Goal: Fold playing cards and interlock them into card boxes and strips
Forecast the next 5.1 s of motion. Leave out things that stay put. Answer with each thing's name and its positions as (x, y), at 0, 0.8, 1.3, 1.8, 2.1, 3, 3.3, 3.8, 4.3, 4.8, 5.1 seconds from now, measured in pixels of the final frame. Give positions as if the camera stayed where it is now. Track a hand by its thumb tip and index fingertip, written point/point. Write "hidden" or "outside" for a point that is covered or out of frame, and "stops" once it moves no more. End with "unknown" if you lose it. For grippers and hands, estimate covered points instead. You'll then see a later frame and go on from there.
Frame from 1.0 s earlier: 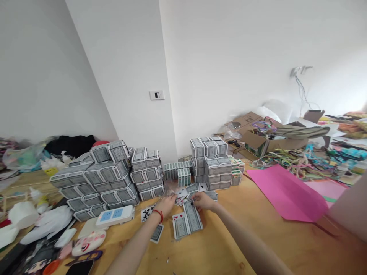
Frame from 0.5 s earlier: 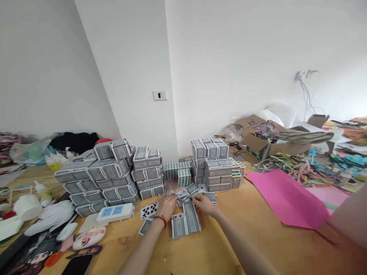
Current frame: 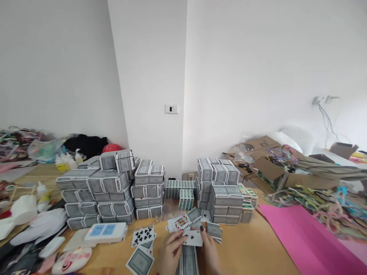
interlocked folded card assembly: (188, 261) (182, 231) (175, 225) (175, 225) (174, 226) (170, 224) (170, 225) (170, 225) (171, 227) (173, 227) (176, 227)
ace of clubs playing card: (193, 238) (205, 225) (199, 231) (184, 247) (191, 234) (186, 247) (185, 247) (184, 247) (184, 247) (185, 250) (188, 250)
left hand: (181, 245)/(188, 237) (178, 239)/(178, 234) (170, 234)/(166, 222) (169, 235)/(168, 228) (172, 238)/(169, 229) (172, 235)/(168, 230) (172, 235)/(169, 230) (172, 235)/(171, 230) (172, 236)/(170, 231) (174, 238)/(173, 232) (176, 240)/(176, 233)

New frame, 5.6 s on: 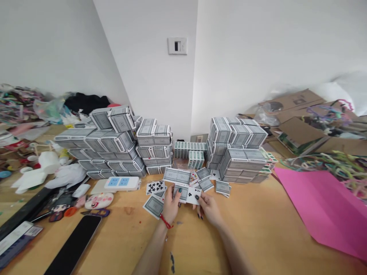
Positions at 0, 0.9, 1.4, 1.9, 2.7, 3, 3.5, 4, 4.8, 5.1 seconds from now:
ace of clubs playing card: (194, 196) (195, 198) (195, 199) (197, 196) (197, 195) (197, 195) (200, 189) (194, 192) (193, 197) (193, 197)
left hand: (180, 191)/(179, 186) (184, 194)/(183, 186) (185, 197)/(185, 187) (184, 195)/(184, 188) (184, 194)/(183, 189) (183, 194)/(181, 189) (176, 192)/(174, 185) stops
right hand: (197, 196)/(195, 203) (194, 197)/(194, 206) (194, 197)/(195, 206) (197, 196)/(197, 204) (199, 195)/(198, 199) (202, 196)/(202, 200) (208, 194)/(208, 192) (199, 200)/(195, 196) (196, 201)/(194, 202) (194, 201)/(194, 202)

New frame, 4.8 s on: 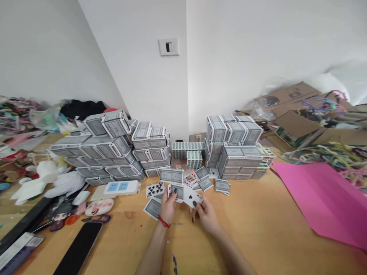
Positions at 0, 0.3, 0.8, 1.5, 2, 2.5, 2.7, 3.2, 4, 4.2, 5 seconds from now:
interlocked folded card assembly: (173, 183) (173, 184) (173, 183) (173, 184) (174, 185) (177, 185) (177, 184) (181, 185) (185, 186) stops
left hand: (177, 192)/(174, 184) (177, 192)/(174, 184) (176, 192)/(175, 186) (176, 193)/(175, 187) (177, 193)/(175, 188) (178, 193)/(176, 187) (178, 193)/(177, 184) (181, 194)/(180, 185) (184, 196)/(184, 186) (185, 197)/(183, 186) (187, 198)/(185, 190)

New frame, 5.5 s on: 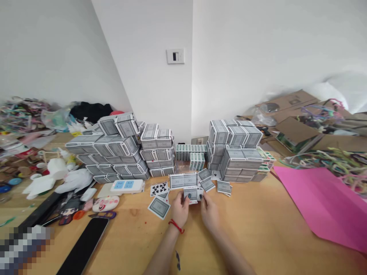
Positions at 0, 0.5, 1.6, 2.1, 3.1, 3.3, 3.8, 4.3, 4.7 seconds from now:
left hand: (189, 197)/(190, 194) (191, 198)/(191, 193) (193, 199)/(193, 195) (195, 202)/(195, 197) (197, 204)/(197, 200) (197, 204)/(197, 198) (197, 204)/(197, 197) (193, 201)/(192, 194) (194, 202)/(193, 196)
right hand: (201, 198)/(198, 194) (194, 211)/(195, 190) (198, 198)/(192, 202) (198, 196)/(195, 206) (200, 194)/(196, 198) (201, 194)/(195, 198) (200, 195)/(195, 197) (198, 199)/(192, 198) (197, 200)/(193, 200)

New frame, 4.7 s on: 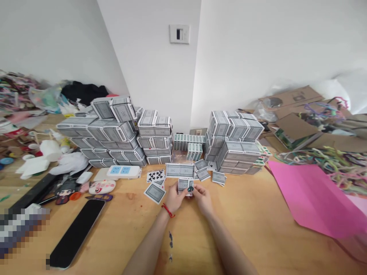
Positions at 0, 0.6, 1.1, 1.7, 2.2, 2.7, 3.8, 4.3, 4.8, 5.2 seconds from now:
interlocked folded card assembly: (181, 177) (185, 178) (176, 175) (175, 172) (176, 175) (183, 177) (185, 181) (185, 181) (186, 185) (185, 186)
red face playing card: hidden hidden hidden hidden (189, 176) (210, 178) (209, 172) (204, 175) (204, 178) (205, 179)
left hand: (188, 190)/(188, 184) (189, 191)/(189, 184) (179, 182)/(179, 179) (178, 183)/(177, 175) (175, 182)/(172, 172) (180, 186)/(177, 173) (181, 186)/(180, 176) (180, 186)/(177, 173) (177, 190)/(180, 173) (177, 190)/(180, 173)
right hand: (192, 188)/(188, 188) (193, 187)/(190, 183) (200, 183)/(198, 177) (186, 180)/(189, 167) (192, 178)/(189, 173) (211, 175)/(211, 174) (209, 177)/(210, 174) (205, 179)/(208, 174) (205, 181)/(206, 174) (206, 182)/(207, 175)

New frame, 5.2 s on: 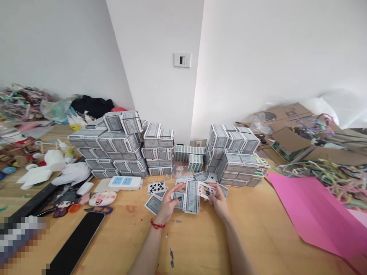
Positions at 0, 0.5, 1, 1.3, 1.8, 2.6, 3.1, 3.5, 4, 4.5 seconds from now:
interlocked folded card assembly: (188, 198) (187, 198) (188, 200) (189, 201) (191, 202) (192, 206) (188, 211) stops
red face playing card: (206, 191) (206, 191) (207, 193) (207, 194) (208, 194) (206, 192) (202, 195) stops
left hand: (179, 202)/(182, 184) (179, 203)/(183, 186) (179, 203)/(184, 186) (180, 205)/(187, 188) (182, 204)/(188, 187) (175, 190)/(185, 186) (187, 202)/(191, 197) (187, 201)/(190, 198) stops
right hand: (208, 194)/(208, 187) (207, 194)/(209, 188) (208, 194)/(209, 189) (206, 194)/(207, 190) (206, 191)/(206, 191) (203, 191)/(206, 189) (200, 193)/(202, 197) (203, 191)/(202, 198) (200, 192)/(201, 198) (198, 193)/(197, 198)

